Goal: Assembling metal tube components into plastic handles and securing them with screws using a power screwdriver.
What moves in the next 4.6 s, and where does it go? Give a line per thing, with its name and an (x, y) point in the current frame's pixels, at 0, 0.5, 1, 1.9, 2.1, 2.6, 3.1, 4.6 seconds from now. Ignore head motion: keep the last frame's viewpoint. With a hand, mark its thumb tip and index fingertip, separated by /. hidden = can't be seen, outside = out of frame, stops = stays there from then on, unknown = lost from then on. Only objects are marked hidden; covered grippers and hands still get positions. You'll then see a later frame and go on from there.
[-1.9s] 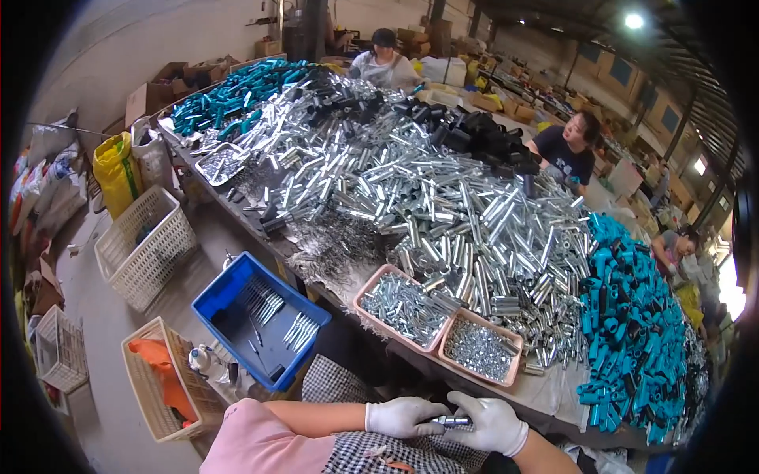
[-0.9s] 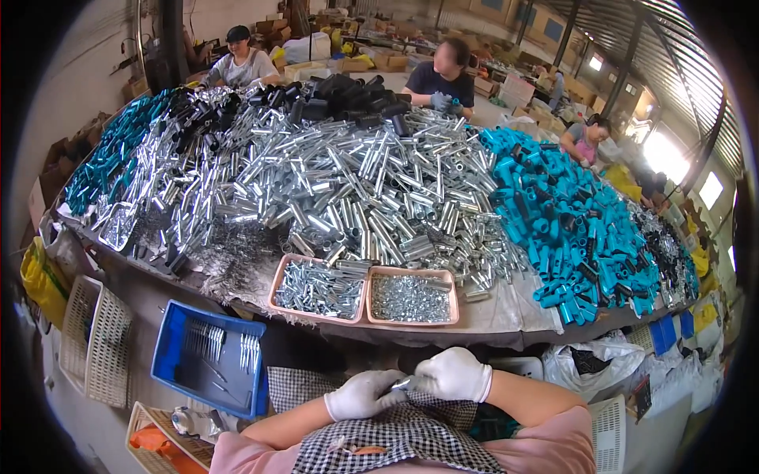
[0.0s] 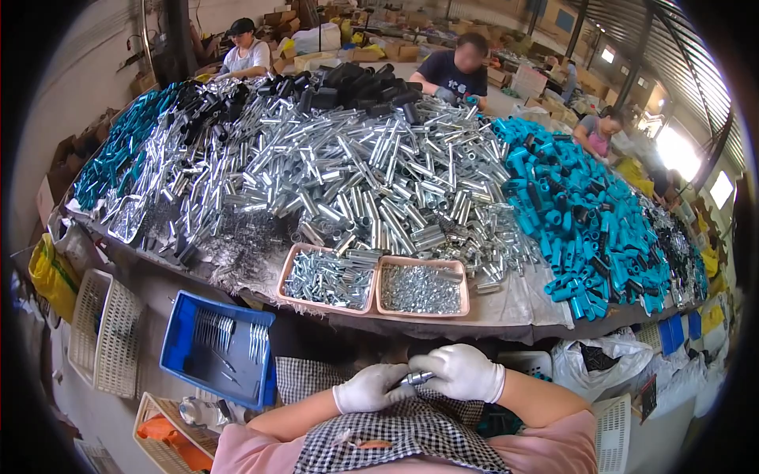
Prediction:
teal and black tool with metal tip: (419, 378) (415, 384) (415, 371) (360, 348) (390, 356) (429, 372) hidden hidden
left hand: (414, 394)/(414, 377) (419, 397)/(417, 381) (413, 388)/(413, 374) (303, 313)/(319, 315) (352, 337)/(364, 339) (415, 359)/(422, 364) (392, 347)/(406, 350) (387, 366)/(383, 368)
right hand: (418, 386)/(420, 373) (419, 385)/(430, 378) (416, 389)/(432, 376) (410, 386)/(397, 347) (432, 382)/(415, 356) (419, 370)/(417, 370) (395, 359)/(398, 360) (359, 359)/(359, 362)

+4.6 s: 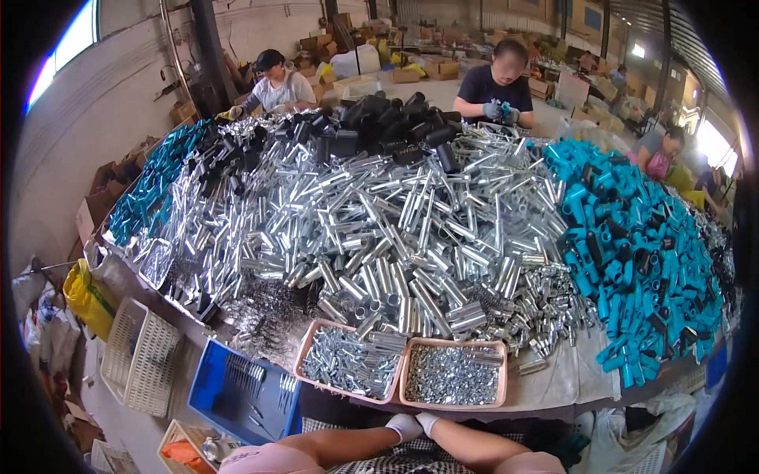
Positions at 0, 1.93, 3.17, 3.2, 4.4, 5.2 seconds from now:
left hand: (417, 423)/(413, 422) (445, 450)/(448, 448) (419, 444)/(413, 385) (415, 442)/(413, 387) (426, 443)/(435, 437) (379, 210)/(353, 193)
right hand: (389, 412)/(389, 414) outside (438, 462)/(424, 387) (436, 462)/(423, 388) (457, 466)/(420, 427) (512, 410)/(471, 393)

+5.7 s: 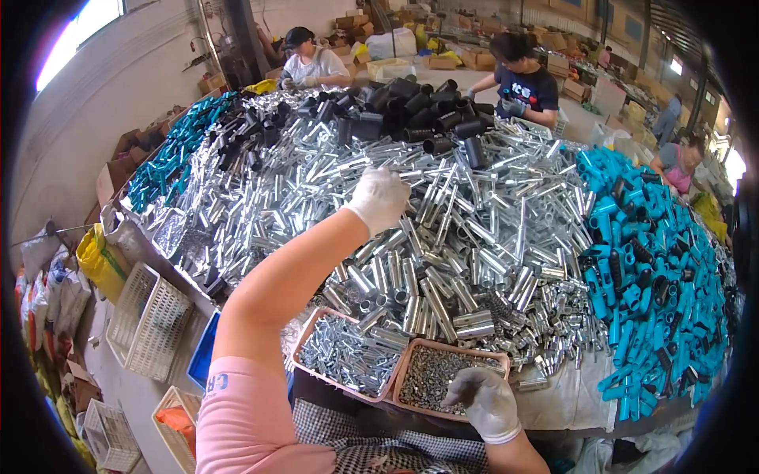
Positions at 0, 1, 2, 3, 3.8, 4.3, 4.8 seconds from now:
slim metal tube: hidden (505, 413) (447, 425) (429, 441) (424, 441) (420, 441) (421, 461)
wide metal sleeve tube: hidden hidden (386, 385) (415, 433) (408, 427) (403, 425) (421, 451)
left hand: (398, 206)/(394, 192) (486, 266)/(457, 261) (375, 386)/(388, 385) (405, 422)/(405, 419) (397, 414)/(399, 414) (392, 413)/(393, 411) (421, 468)/(425, 460)
right hand: (484, 390)/(460, 374) (527, 395)/(516, 391) (436, 438)/(426, 431) (423, 452)/(412, 452) (419, 450)/(410, 451) (413, 453)/(414, 448) (407, 469)/(424, 439)

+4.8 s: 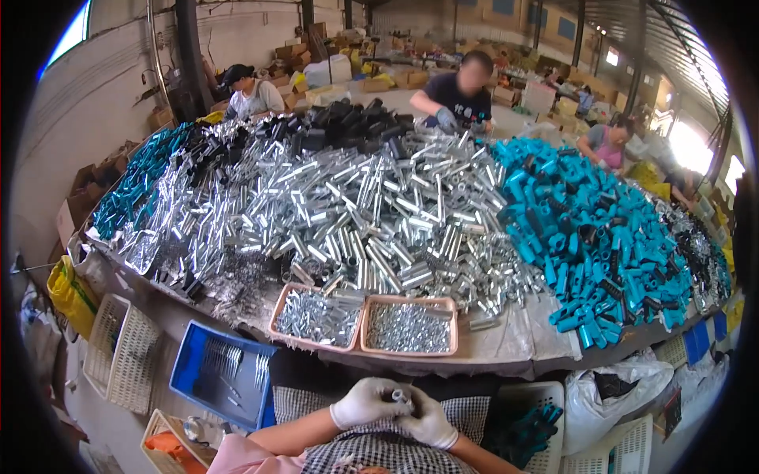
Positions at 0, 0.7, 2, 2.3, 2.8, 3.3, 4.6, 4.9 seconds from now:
slim metal tube: (402, 404) (465, 391) (393, 374) (391, 393) (381, 393) (373, 393) (392, 400) (410, 408)
wide metal sleeve tube: (400, 395) (451, 380) (381, 371) (377, 392) (366, 392) (358, 391) (370, 390) (390, 395)
thin metal rod: hidden hidden hidden hidden hidden hidden (315, 360) (356, 377)
left hand: (404, 409)/(406, 401) (444, 367)/(420, 363) (366, 375)/(372, 362) (376, 406)/(385, 390) (357, 413)/(365, 395) (256, 365)/(248, 364) (301, 345)/(298, 338) (349, 367)/(348, 367)
right hand: (392, 416)/(400, 385) (454, 399)/(459, 383) (416, 387)/(416, 375) (392, 396)/(386, 374) (376, 417)/(370, 393) (373, 403)/(373, 391) (385, 407)/(392, 392) (404, 411)/(411, 396)

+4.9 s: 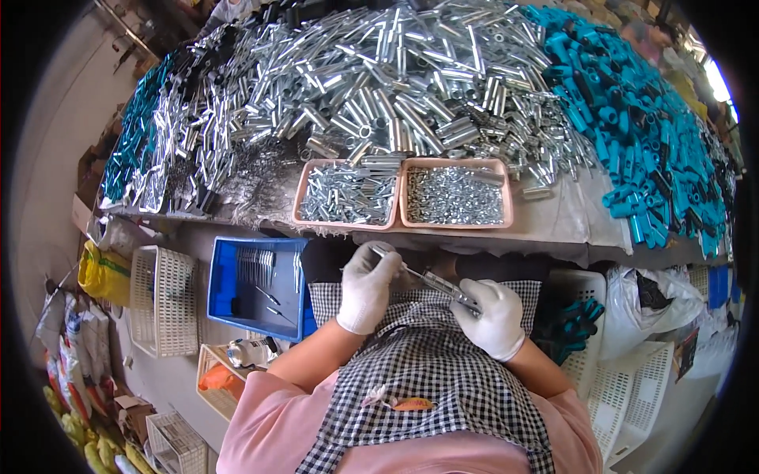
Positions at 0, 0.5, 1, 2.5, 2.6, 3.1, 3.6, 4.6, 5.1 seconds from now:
slim metal tube: (464, 300) (487, 299) (512, 292) (562, 272) (558, 274) (513, 268) (490, 281) hidden hidden
wide metal sleeve tube: (440, 284) (463, 285) (493, 272) (559, 252) (553, 254) (493, 250) (464, 267) hidden hidden
thin metal rod: (400, 264) (439, 273) hidden hidden hidden hidden hidden hidden hidden
teal plastic handle: hidden hidden hidden (551, 151) (540, 154) (428, 215) (408, 256) (429, 303) (437, 262)
left hand: (390, 254)/(390, 253) (430, 260)/(439, 267) (477, 252)/(479, 259) (541, 179)/(548, 159) (534, 176)/(538, 137) (417, 233)/(418, 204) (382, 265)/(395, 238) (411, 316)/(421, 292) (396, 238)/(411, 226)
right hand: (457, 304)/(465, 286) (479, 303)/(490, 288) (494, 302)/(511, 279) (553, 283)/(561, 270) (549, 285)/(557, 272) (504, 282)/(510, 262) (477, 295)/(485, 273) (424, 324)/(430, 292) (437, 286)/(447, 271)

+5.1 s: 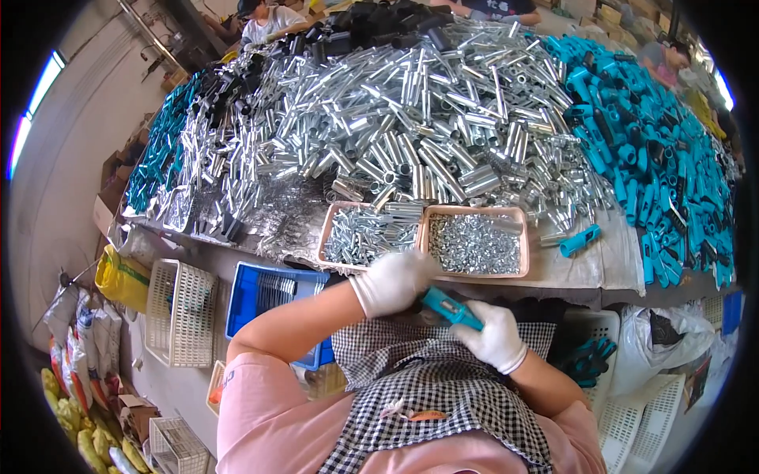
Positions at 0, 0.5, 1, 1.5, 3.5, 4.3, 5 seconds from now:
teal plastic handle: (452, 309) (463, 310) (462, 329) (458, 341) (486, 314) (479, 315) (484, 318)
left hand: (414, 283)/(429, 272) (410, 241)/(413, 236) (447, 332)/(443, 324) (441, 345)/(442, 336) (467, 252)/(453, 241) (459, 240)/(453, 237) (465, 318)/(466, 306)
right hand: (450, 332)/(461, 318) (461, 329)/(479, 318) (453, 343)/(468, 322) (448, 353)/(459, 333) (495, 345)/(500, 323) (490, 346)/(496, 318) (484, 334)/(490, 308)

